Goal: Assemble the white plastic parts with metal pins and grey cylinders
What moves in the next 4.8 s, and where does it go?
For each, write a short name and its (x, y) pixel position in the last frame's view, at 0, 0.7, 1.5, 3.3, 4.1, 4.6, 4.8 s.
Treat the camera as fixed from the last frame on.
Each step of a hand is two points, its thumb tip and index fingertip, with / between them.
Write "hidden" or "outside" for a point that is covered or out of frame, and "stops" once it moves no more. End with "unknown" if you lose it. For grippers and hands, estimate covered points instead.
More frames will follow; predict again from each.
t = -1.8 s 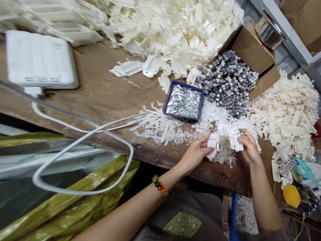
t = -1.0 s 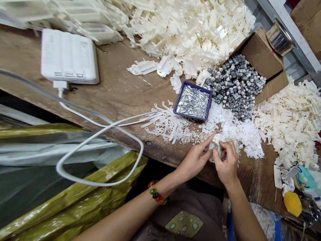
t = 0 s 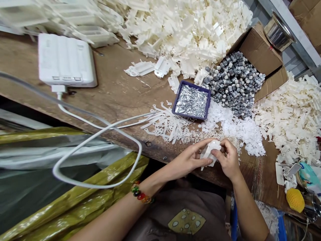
white plastic housing half: (140, 69) (140, 69) (140, 69) (125, 71) (182, 153) (190, 156) (190, 156)
left hand: (212, 160)/(215, 140) (209, 159)/(213, 141) (208, 161)/(213, 142) (55, 177)/(69, 160) (186, 151)/(190, 139) (195, 149)/(200, 146) (196, 148)/(200, 151)
right hand: (212, 150)/(218, 152) (213, 150)/(213, 153) (209, 150)/(212, 153) (136, 63)/(132, 64) (196, 102)/(193, 103) (194, 102)/(193, 104) (195, 101)/(195, 105)

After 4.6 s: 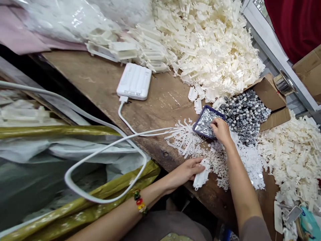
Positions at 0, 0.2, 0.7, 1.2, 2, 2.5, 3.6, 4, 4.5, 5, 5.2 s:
white plastic housing half: (202, 174) (200, 174) (200, 178) (205, 174) (207, 174) (207, 174) (208, 172) (208, 175) (216, 175) (218, 174) (222, 179)
left hand: (209, 167)/(211, 165) (209, 167)/(210, 171) (206, 175)/(208, 171) (209, 173)/(210, 168) (210, 173)/(208, 169) (210, 173)/(208, 168) (209, 173)/(210, 163) (210, 175)/(210, 164) (218, 176)/(219, 167) (219, 175)/(218, 165) (223, 181)/(222, 169)
right hand: (212, 124)/(211, 125) (213, 123)/(212, 126) (212, 149)/(213, 154) (213, 162)/(212, 167) (213, 164)/(212, 169) (215, 151)/(212, 153) (212, 166)/(209, 166) (228, 152)/(225, 156) (228, 150)/(227, 152) (229, 166)/(228, 171) (249, 173)/(246, 173)

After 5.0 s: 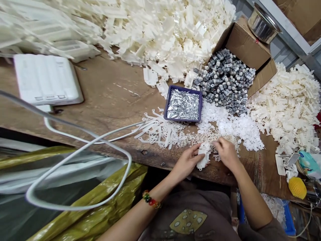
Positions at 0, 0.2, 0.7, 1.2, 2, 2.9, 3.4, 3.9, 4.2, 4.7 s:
white plastic housing half: (204, 155) (210, 158) (220, 158) (221, 158) (214, 152) (215, 138) (223, 149) (222, 143) (219, 148) (216, 146)
white plastic cover half: hidden hidden hidden hidden hidden hidden hidden (250, 130) (222, 138) (221, 144)
small grey cylinder: hidden hidden hidden hidden (240, 117) (220, 138) (223, 141) (226, 143) hidden hidden
left hand: (208, 155)/(207, 145) (214, 158)/(213, 147) (223, 159)/(224, 148) (223, 158)/(225, 147) (218, 155)/(220, 143) (219, 140)/(215, 129) (230, 150)/(228, 142) (226, 143)/(226, 134) (223, 147)/(226, 138) (221, 146)/(222, 134)
right hand: (219, 142)/(219, 146) (242, 141)/(240, 142) (242, 143)/(240, 143) (228, 149)/(225, 148) (236, 119)/(234, 119) (219, 142)/(218, 140) (261, 111)/(263, 113) (255, 132)/(256, 130) (230, 142)/(231, 141) (231, 143)/(222, 142)

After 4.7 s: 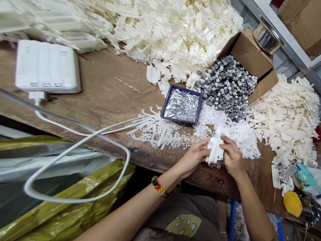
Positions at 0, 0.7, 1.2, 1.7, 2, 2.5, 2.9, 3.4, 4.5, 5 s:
white plastic housing half: (212, 151) (210, 149) (209, 149) (208, 153) (207, 154) (198, 155) (190, 152) (184, 154) hidden hidden
white plastic cover half: (217, 150) (216, 147) (214, 147) (212, 148) (210, 151) (200, 152) (193, 147) (187, 149) hidden hidden
white plastic housing half: (164, 86) (164, 86) (164, 86) (164, 86) (164, 86) (164, 86) (164, 86) (164, 86) (135, 78) (163, 161)
left hand: (216, 152)/(219, 139) (212, 150)/(213, 136) (210, 149)/(210, 135) (210, 157)/(214, 141) (207, 161)/(213, 145) (202, 161)/(207, 141) (193, 158)/(199, 142) (190, 157)/(195, 143) (53, 178)/(73, 161) (165, 161)/(166, 157)
right hand: (227, 150)/(218, 148) (212, 157)/(217, 146) (209, 159)/(215, 148) (214, 153)/(215, 149) (211, 154)/(208, 153) (202, 151)/(205, 154) (193, 151)/(198, 148) (192, 156)/(192, 152) (144, 85)/(145, 82) (182, 109)/(180, 107)

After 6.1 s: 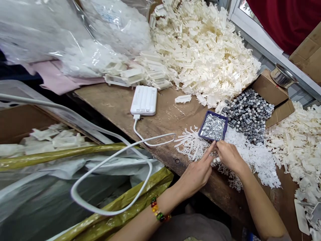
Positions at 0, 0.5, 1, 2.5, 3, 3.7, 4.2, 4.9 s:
white plastic housing half: (215, 158) (216, 176) (215, 177) (215, 175) (215, 176) (216, 175) (221, 177) (223, 177)
left hand: (213, 168)/(218, 166) (221, 173)/(222, 169) (219, 173)/(219, 171) (220, 171)/(215, 171) (220, 175)/(221, 172) (220, 174)/(220, 168) (224, 177)/(226, 166) (227, 177)/(227, 168)
right hand: (218, 146)/(215, 149) (226, 163)/(227, 167) (222, 165)/(223, 169) (220, 166)/(218, 173) (223, 150)/(221, 151) (229, 161)/(227, 165) (234, 157)/(234, 159) (255, 161)/(251, 160)

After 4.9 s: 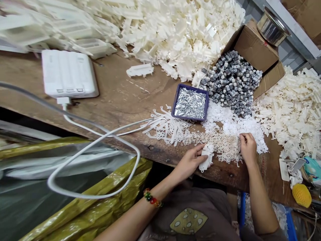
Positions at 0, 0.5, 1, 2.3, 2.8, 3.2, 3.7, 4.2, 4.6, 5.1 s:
white plastic housing half: (207, 157) (215, 159) (217, 161) (209, 153) (205, 150) (205, 142) (207, 142) (215, 151) (214, 145) (207, 150)
white plastic cover half: hidden hidden hidden hidden hidden hidden hidden hidden (224, 145) (213, 147)
small grey cylinder: hidden hidden hidden hidden hidden (218, 125) (212, 143) (219, 151) (218, 146) hidden
left hand: (211, 157)/(211, 147) (219, 159)/(220, 148) (221, 161)/(221, 149) (213, 153)/(214, 140) (209, 150)/(209, 137) (209, 144)/(209, 131) (212, 145)/(208, 134) (220, 149)/(220, 141) (217, 146)/(215, 131) (210, 148)/(211, 132)
right hand: (240, 136)/(237, 136) (246, 137)/(244, 136) (248, 143)/(246, 142) (237, 108)/(237, 108) (230, 101)/(230, 98) (222, 122)/(221, 121) (217, 148)/(214, 147) (265, 113)/(266, 118) (229, 147)/(229, 151) (217, 149)/(220, 152)

